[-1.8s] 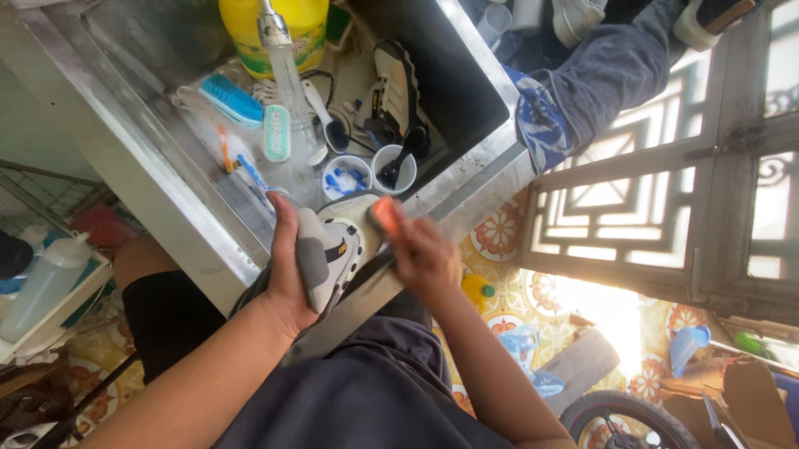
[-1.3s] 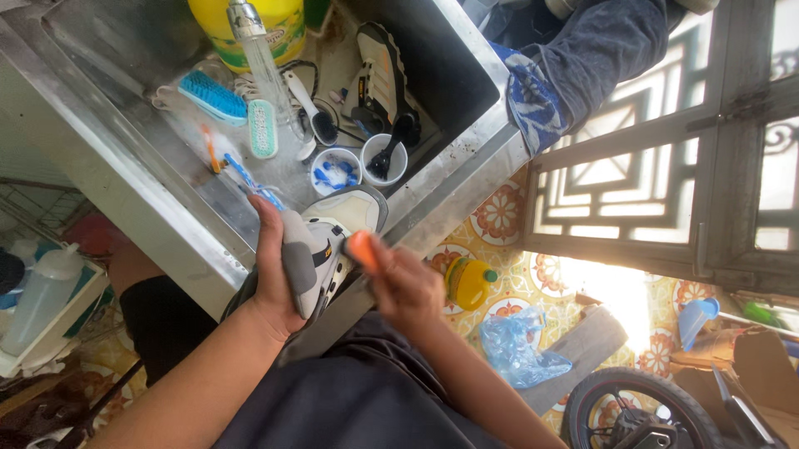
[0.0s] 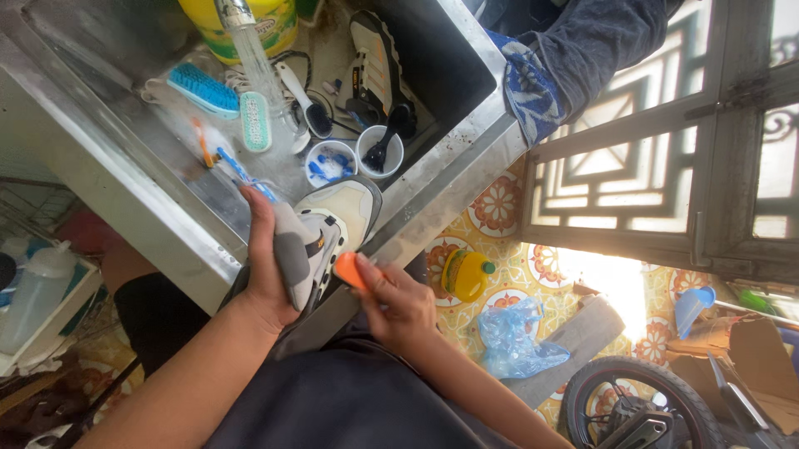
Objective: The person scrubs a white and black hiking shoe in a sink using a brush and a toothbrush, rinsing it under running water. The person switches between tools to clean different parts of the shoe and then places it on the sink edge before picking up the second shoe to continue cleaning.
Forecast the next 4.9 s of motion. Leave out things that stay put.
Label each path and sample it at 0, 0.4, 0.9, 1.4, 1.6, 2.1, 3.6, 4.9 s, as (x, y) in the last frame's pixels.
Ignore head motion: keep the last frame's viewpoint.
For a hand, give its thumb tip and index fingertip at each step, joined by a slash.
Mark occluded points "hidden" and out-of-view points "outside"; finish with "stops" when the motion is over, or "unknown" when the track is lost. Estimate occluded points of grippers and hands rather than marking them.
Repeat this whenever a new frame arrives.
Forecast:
white and black hiking shoe: (322, 243) (277, 219) (261, 153) (284, 131) (285, 133) (293, 132) (292, 105) (268, 85)
orange scrub brush: (351, 272) (366, 152) hidden hidden hidden (228, 116) stops
left hand: (239, 191)/(335, 202) (132, 189)/(244, 156) (103, 138)/(170, 130) (224, 138)/(223, 125) (230, 147)/(204, 131) (263, 140)/(265, 131) (265, 85)/(270, 83) (227, 67)/(217, 97)
right hand: (360, 284)/(358, 250) (367, 194)/(383, 150) (300, 195)/(274, 177) (299, 169)/(294, 150) (298, 166)/(295, 146) (293, 133)/(292, 150) (291, 95)/(293, 121) (256, 85)/(275, 109)

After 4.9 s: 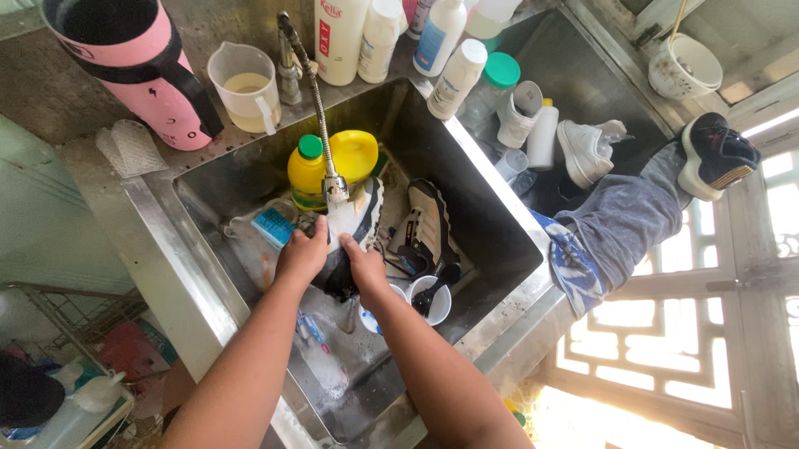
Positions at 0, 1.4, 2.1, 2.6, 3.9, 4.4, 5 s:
white and black hiking shoe: (350, 234) (364, 242) (361, 247) (389, 214) (338, 335) (142, 298) (97, 260)
left hand: (323, 220)/(301, 237) (377, 235)/(347, 247) (375, 230)/(356, 245) (381, 221)/(366, 244) (320, 330)/(318, 302) (178, 316)/(155, 269) (116, 257)/(27, 218)
right hand: (345, 237)/(350, 252) (377, 233)/(362, 245) (375, 236)/(357, 250) (395, 226)/(395, 233) (351, 371)/(411, 320) (319, 327)/(320, 311) (308, 316)/(315, 303)

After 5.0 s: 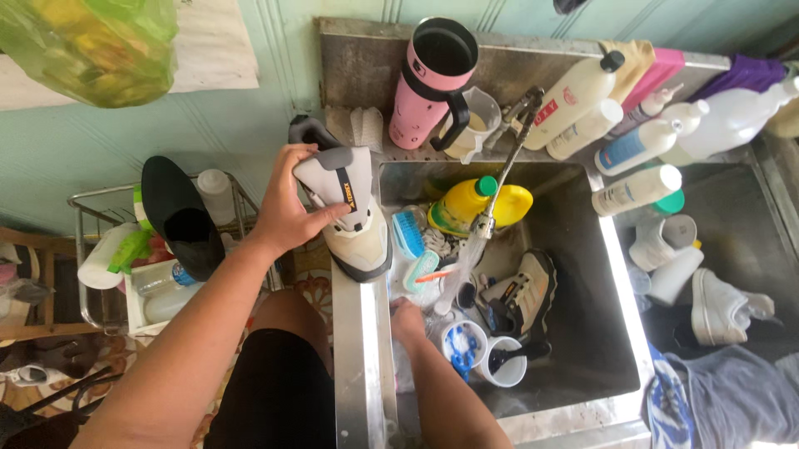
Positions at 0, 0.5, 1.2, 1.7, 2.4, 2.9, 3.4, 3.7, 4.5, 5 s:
pink and blue toothbrush: hidden hidden (504, 324) (502, 220) (493, 123) (520, 155) (428, 203) (400, 198) (404, 182) (406, 183)
left hand: (349, 206)/(317, 152) (345, 211)/(287, 152) (393, 317)/(327, 284) (391, 328)/(333, 292) (396, 324)/(339, 292) (396, 325)/(337, 285) (398, 319)/(343, 291) stops
right hand: (384, 315)/(393, 307) (409, 301)/(410, 294) (547, 365)/(544, 368) (515, 258)/(511, 242) (489, 126)/(508, 130) (536, 169)/(541, 170) (446, 240)/(438, 229) (422, 227)/(416, 215) (423, 210)/(421, 198) (423, 214)/(422, 203)

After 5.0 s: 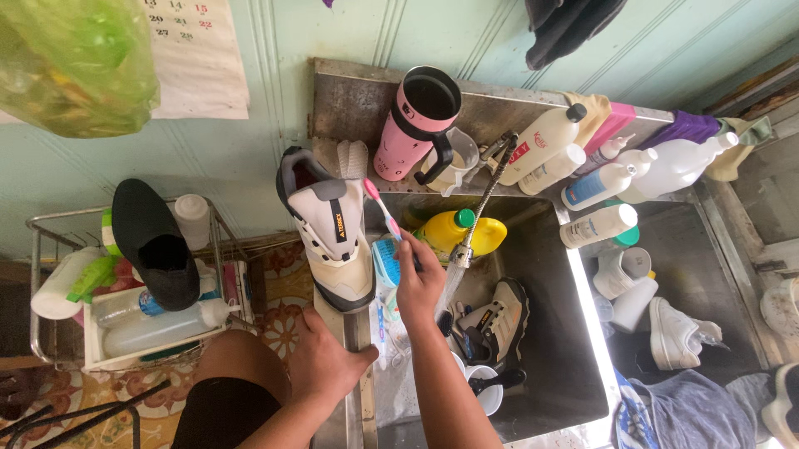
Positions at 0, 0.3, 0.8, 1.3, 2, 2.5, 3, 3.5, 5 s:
pink and blue toothbrush: (387, 215) (373, 232) (485, 176) (449, 201) (387, 243) (347, 236) (360, 238) (366, 247) (448, 251)
right hand: (402, 245)/(401, 234) (391, 261)/(390, 251) (500, 196)/(500, 198) (475, 162)/(482, 167) (410, 274)/(409, 261) (371, 258)/(370, 245) (383, 261)/(382, 248) (389, 273)/(389, 262) (475, 278)/(467, 275)

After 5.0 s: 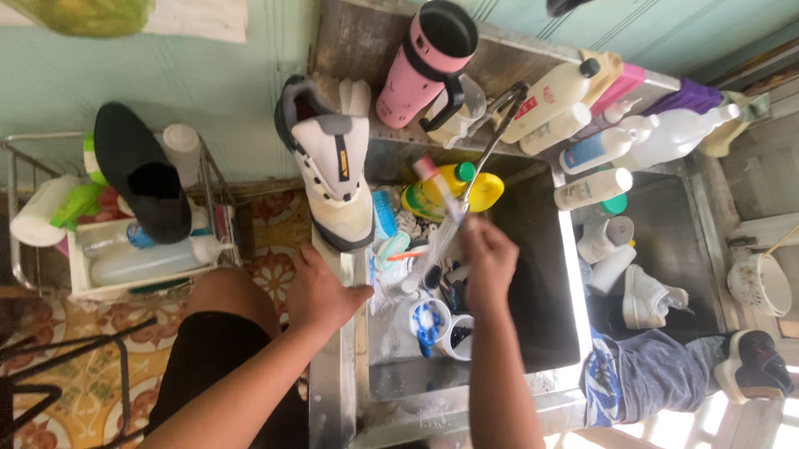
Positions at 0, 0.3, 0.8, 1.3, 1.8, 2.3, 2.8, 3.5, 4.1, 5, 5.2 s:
pink and blue toothbrush: (446, 195) (382, 237) (386, 242) (387, 233) (377, 237) (386, 235) (493, 124) (502, 115) (400, 222) (369, 240) (362, 234)
right hand: (470, 223)/(463, 221) (406, 258)/(404, 249) (408, 262)/(406, 253) (409, 252)/(407, 243) (402, 253)/(400, 245) (407, 254)/(407, 246) (511, 139)/(516, 141) (521, 122)/(526, 126) (425, 235)/(420, 226) (394, 253)/(390, 244) (388, 248)/(383, 240)

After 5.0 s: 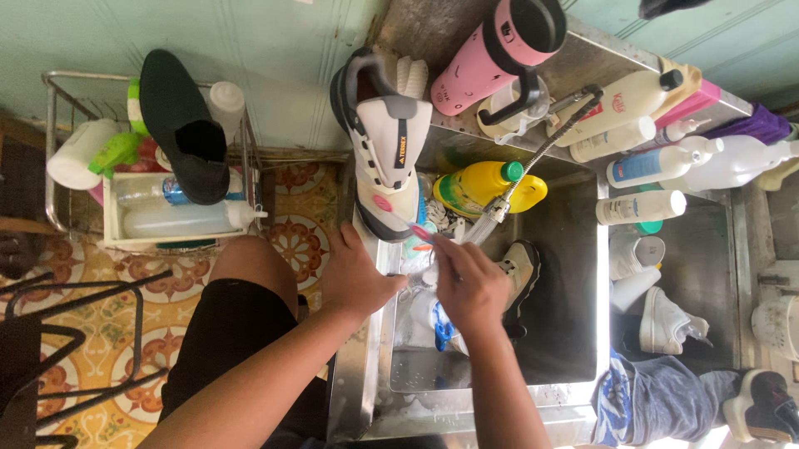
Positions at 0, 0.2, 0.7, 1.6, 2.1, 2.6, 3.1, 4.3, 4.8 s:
pink and blue toothbrush: (415, 228) (409, 221) (419, 227) (545, 186) (553, 158) (560, 130) (445, 226) (429, 229) (420, 231)
right hand: (439, 245)/(436, 236) (433, 240)/(430, 230) (442, 244)/(438, 235) (562, 218)/(563, 212) (534, 107)/(544, 107) (570, 134)/(577, 137) (459, 253)/(460, 242) (443, 251)/(446, 244) (443, 250)/(441, 245)

